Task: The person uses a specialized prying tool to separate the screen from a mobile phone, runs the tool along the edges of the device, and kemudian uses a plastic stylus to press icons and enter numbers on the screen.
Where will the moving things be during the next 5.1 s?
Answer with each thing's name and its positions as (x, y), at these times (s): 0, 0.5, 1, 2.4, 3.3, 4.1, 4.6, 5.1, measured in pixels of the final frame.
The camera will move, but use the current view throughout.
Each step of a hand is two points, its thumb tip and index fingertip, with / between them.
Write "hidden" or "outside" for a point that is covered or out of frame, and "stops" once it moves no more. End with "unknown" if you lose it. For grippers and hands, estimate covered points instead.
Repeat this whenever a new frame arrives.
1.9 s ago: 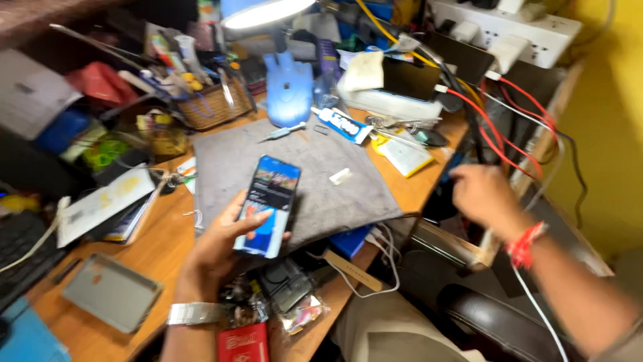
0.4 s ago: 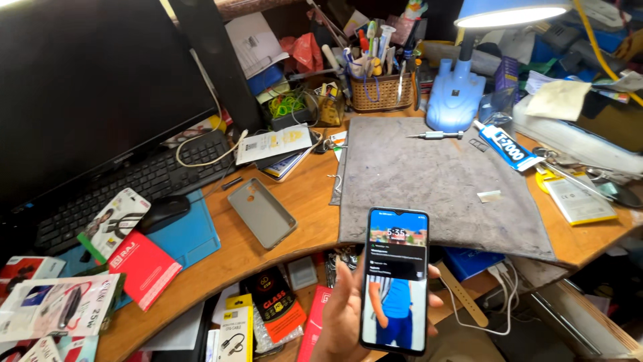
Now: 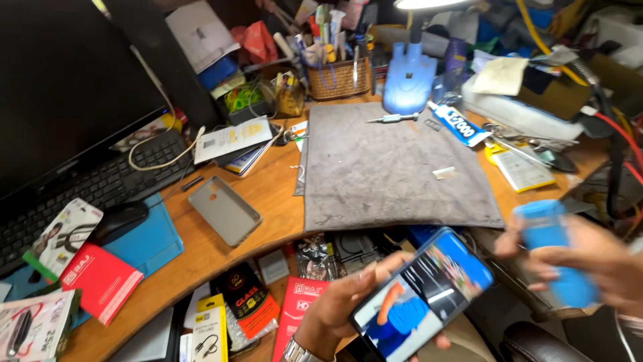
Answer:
blue-edged smartphone: (422, 297) (381, 205) (350, 171) (337, 171) (335, 173) (338, 174) (337, 173) (322, 174)
blue electric tool with metal rod: (555, 251) (457, 226) (454, 305) (440, 305) stops
left hand: (366, 274)/(425, 272) (345, 229)/(377, 181) (322, 154)/(353, 156) (317, 155)/(341, 150) (317, 156)/(340, 152) (320, 156)/(343, 154) (319, 156)/(343, 154) (279, 179)/(333, 151)
right hand: (535, 267)/(508, 246) (437, 218)/(435, 201) (453, 268)/(420, 268) (433, 280)/(411, 276) (429, 282)/(405, 281) (430, 279)/(407, 279) (430, 281)/(406, 279) (434, 284)/(407, 272)

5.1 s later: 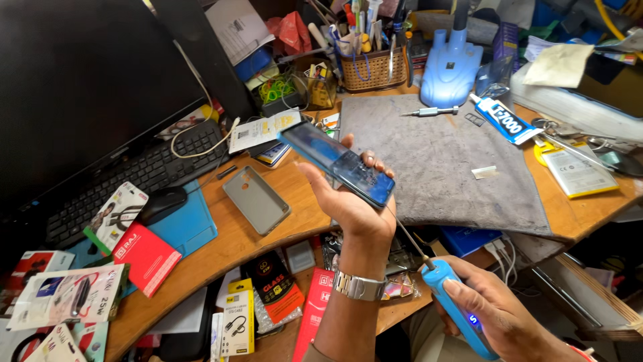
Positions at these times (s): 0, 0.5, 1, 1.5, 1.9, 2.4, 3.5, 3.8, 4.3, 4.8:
blue-edged smartphone: (338, 164) (326, 174) (333, 176) (343, 176) (346, 177) (347, 178) (351, 179) (354, 180) stops
blue electric tool with metal rod: (457, 307) (454, 307) (450, 304) (447, 298) (445, 297) (443, 299) (436, 297) (436, 297) stops
left hand: (294, 169)/(350, 140) (290, 178)/(336, 152) (300, 181)/(339, 157) (309, 183)/(341, 156) (312, 185)/(342, 157) (312, 188)/(343, 158) (321, 189)/(349, 160) (326, 189)/(353, 160) (330, 187)/(354, 159) (337, 189)/(354, 161)
right hand: (452, 282)/(424, 267) (449, 283)/(422, 269) (445, 279)/(418, 267) (440, 272)/(421, 273) (436, 271)/(418, 276) (435, 272)/(411, 266) (430, 273)/(405, 265) (430, 271)/(404, 263) stops

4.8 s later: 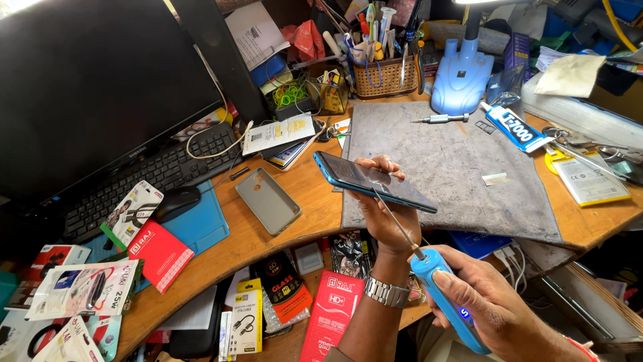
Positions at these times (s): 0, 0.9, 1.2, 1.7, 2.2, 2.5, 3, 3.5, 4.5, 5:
blue-edged smartphone: (374, 182) (379, 183) (378, 184) (379, 185) (379, 185) (380, 185) (386, 191) (423, 236) (377, 189) (368, 188)
blue electric tool with metal rod: (446, 299) (443, 298) (442, 298) (441, 298) (439, 297) (438, 296) (453, 293) (484, 238) (499, 320) (500, 318)
left hand: (354, 191)/(370, 164) (355, 189)/(375, 166) (355, 189)/(376, 166) (358, 189)/(378, 169) (361, 190)/(378, 169) (362, 190)/(378, 169) (374, 192)/(385, 172) (438, 235)/(426, 203) (335, 172)/(378, 156) (327, 173)/(362, 159)
right hand: (442, 272)/(415, 263) (438, 272)/(411, 260) (437, 272)/(412, 259) (436, 272)/(410, 260) (433, 271)/(408, 259) (432, 269)/(407, 259) (469, 279)/(427, 252) (470, 212)/(462, 204) (493, 302)/(465, 289) (492, 299)/(466, 289)

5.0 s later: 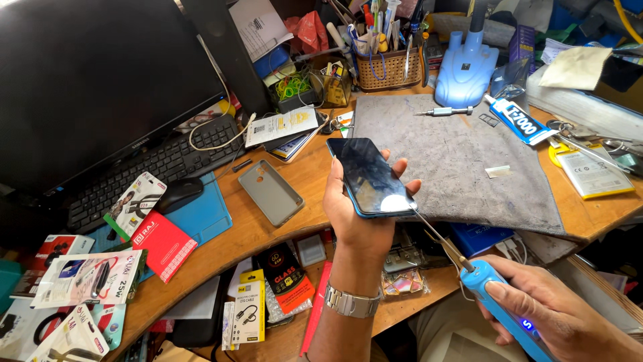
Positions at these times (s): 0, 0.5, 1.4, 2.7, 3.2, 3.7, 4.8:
blue-edged smartphone: (371, 177) (368, 175) (375, 173) (387, 182) (387, 180) (383, 183) (373, 170)
blue electric tool with metal rod: (501, 307) (497, 305) (492, 306) (513, 307) (508, 301) hidden (473, 294)
left hand: (331, 162)/(365, 148) (329, 163)/(360, 147) (333, 160)/(368, 143) (363, 152)/(397, 155) (364, 150)/(397, 156) (346, 161)/(384, 161) (337, 154)/(368, 147)
right hand: (494, 287)/(467, 279) (488, 285)/(464, 277) (482, 284)/(460, 281) (501, 299)/(477, 279) (490, 288)/(473, 276) unknown

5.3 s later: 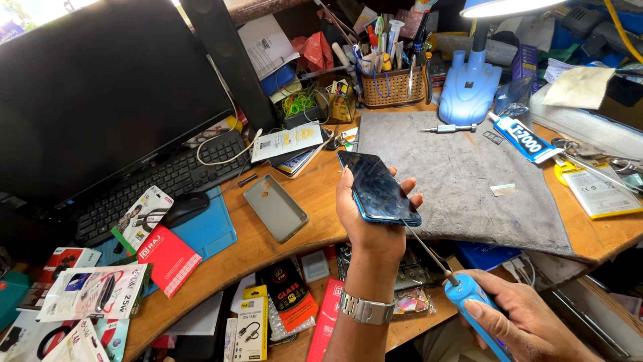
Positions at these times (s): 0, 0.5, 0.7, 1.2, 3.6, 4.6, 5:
blue-edged smartphone: (379, 188) (380, 189) (381, 190) (382, 191) (303, 219) (414, 188) (414, 188)
blue electric tool with metal rod: (478, 316) (471, 316) (470, 316) (466, 316) hidden (421, 350) (447, 355)
left hand: (342, 174)/(374, 166) (344, 177)/(376, 167) (344, 177)/(377, 167) (344, 177)/(378, 168) outside (360, 273)/(368, 258) (386, 262)/(393, 252)
right hand: (470, 305)/(454, 283) (464, 305)/(449, 287) (463, 306)/(446, 286) (459, 306)/(444, 283) (353, 309)/(334, 287) (418, 312)/(378, 328) (447, 318)/(403, 327)

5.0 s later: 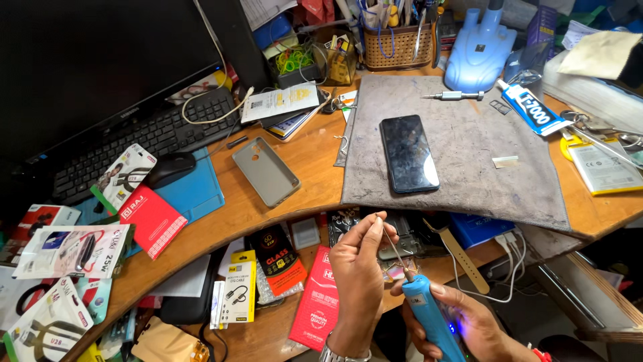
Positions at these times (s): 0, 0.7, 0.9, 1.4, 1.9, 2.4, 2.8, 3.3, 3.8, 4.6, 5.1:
blue electric tool with metal rod: (432, 316) (521, 243) (533, 227) (527, 210) (536, 207) (540, 198) (539, 195) (533, 190) (538, 185) stops
left hand: (379, 224)/(387, 214) (373, 265)/(375, 281) (403, 282)/(390, 289) (414, 199)/(403, 172) (411, 196)/(397, 168) (411, 196)/(397, 168) (412, 196)/(397, 168) (411, 197)/(396, 168) (411, 196)/(396, 168) (442, 196)/(420, 175) (451, 187)/(420, 180)
right hand: (436, 281)/(391, 288) (504, 248)/(509, 245) (521, 241)/(525, 209) (517, 223)/(520, 198) (526, 219)/(525, 192) (527, 210)/(531, 186) (529, 209)/(531, 187) (526, 208)/(525, 174) (533, 202)/(534, 174) (535, 202)/(532, 173) (533, 203)/(530, 170)

